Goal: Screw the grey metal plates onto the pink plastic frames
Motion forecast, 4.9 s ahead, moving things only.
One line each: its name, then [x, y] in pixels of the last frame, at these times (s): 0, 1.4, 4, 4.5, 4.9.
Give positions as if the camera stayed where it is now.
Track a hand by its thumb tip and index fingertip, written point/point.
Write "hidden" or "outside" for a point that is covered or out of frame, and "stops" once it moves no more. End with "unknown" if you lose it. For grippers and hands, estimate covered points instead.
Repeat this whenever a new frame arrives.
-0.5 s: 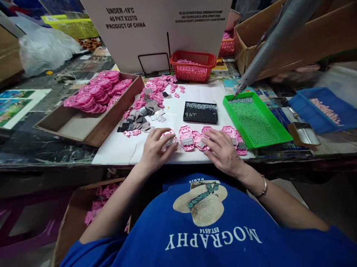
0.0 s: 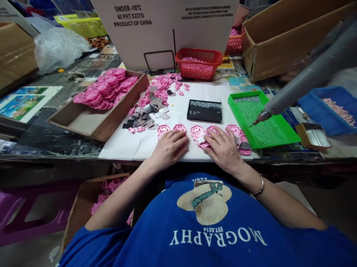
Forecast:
pink plastic frame with grey plate: [164, 134] hidden [152, 141] stops
pink plastic frame with grey plate: [180, 133] [174, 137] [168, 140] stops
pink plastic frame with grey plate: [199, 136] [185, 139] stops
pink plastic frame with black plate: [214, 136] [200, 138] stops
pink plastic frame with dark grey plate: [244, 145] [240, 138] [231, 143] stops
left hand: [188, 147]/[190, 139] [186, 146]/[183, 132] [170, 103]/[173, 102] [167, 100]/[170, 101] [145, 105]/[143, 99]
right hand: [204, 148]/[203, 137] [223, 156]/[225, 140] [197, 41]/[193, 48] [182, 35]/[186, 36] [134, 93]/[145, 96]

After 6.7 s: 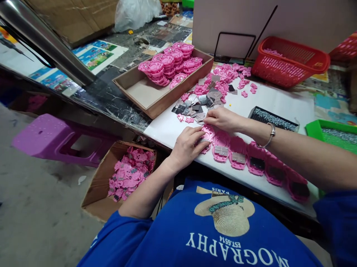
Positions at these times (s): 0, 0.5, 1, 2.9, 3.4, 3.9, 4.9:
left hand: [209, 143]/[207, 135] [210, 143]/[207, 134] [210, 143]/[207, 134] [230, 164]/[231, 156] [229, 163]/[231, 157] [229, 163]/[231, 157] [246, 171]/[249, 165]
right hand: [203, 120]/[210, 125] [201, 122]/[204, 126] [200, 121]/[205, 122] [214, 131]/[222, 132] [210, 132]/[217, 131] unknown

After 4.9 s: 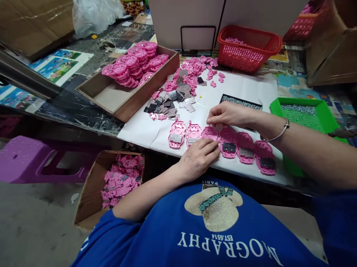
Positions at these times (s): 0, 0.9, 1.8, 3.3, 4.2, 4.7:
left hand: [218, 156]/[221, 151] [216, 156]/[220, 150] [216, 157]/[220, 151] [215, 157]/[219, 151] [229, 159]/[232, 154] [227, 158]/[233, 154]
right hand: [205, 123]/[213, 126] [199, 128]/[204, 127] [205, 122]/[206, 125] [200, 127]/[204, 125] [228, 132]/[227, 135] [228, 134]/[227, 135]

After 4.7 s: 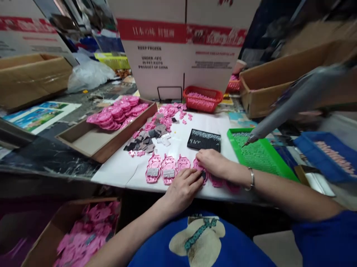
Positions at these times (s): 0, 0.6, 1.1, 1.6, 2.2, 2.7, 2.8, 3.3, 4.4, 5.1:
left hand: [201, 183]/[205, 178] [202, 183]/[207, 179] [203, 184]/[206, 179] [201, 184]/[206, 179] [201, 184]/[205, 179] [200, 184]/[205, 179] [200, 183]/[205, 179] [202, 183]/[206, 179] [214, 185]/[219, 178] [215, 186]/[218, 179]
right hand: [201, 161]/[201, 161] [195, 169]/[195, 161] [201, 151]/[199, 153] [197, 152]/[197, 153] [195, 152]/[197, 153] [193, 155]/[194, 152] [193, 155]/[194, 151] [201, 151]/[198, 152] [215, 155]/[213, 155] [209, 155]/[207, 158]

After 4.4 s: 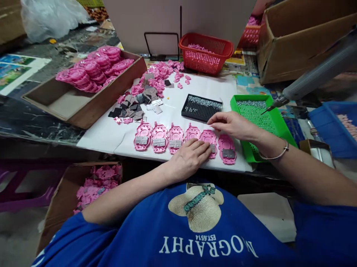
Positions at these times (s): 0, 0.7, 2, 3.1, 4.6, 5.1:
right hand: [211, 125]/[209, 126] [204, 126]/[202, 129] [204, 118]/[202, 122] [186, 86]/[184, 86] unknown

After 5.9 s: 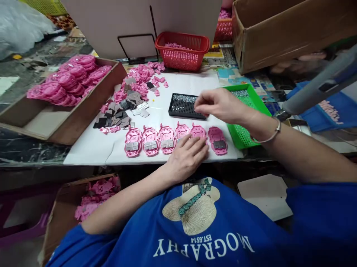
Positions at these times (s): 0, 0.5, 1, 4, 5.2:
left hand: [207, 155]/[211, 146] [219, 153]/[225, 143] [220, 152]/[225, 143] [156, 85]/[158, 82] [148, 81]/[146, 74]
right hand: [195, 109]/[194, 112] [212, 124]/[209, 127] [209, 124]/[210, 128] [160, 81]/[163, 76] [154, 87]/[155, 83]

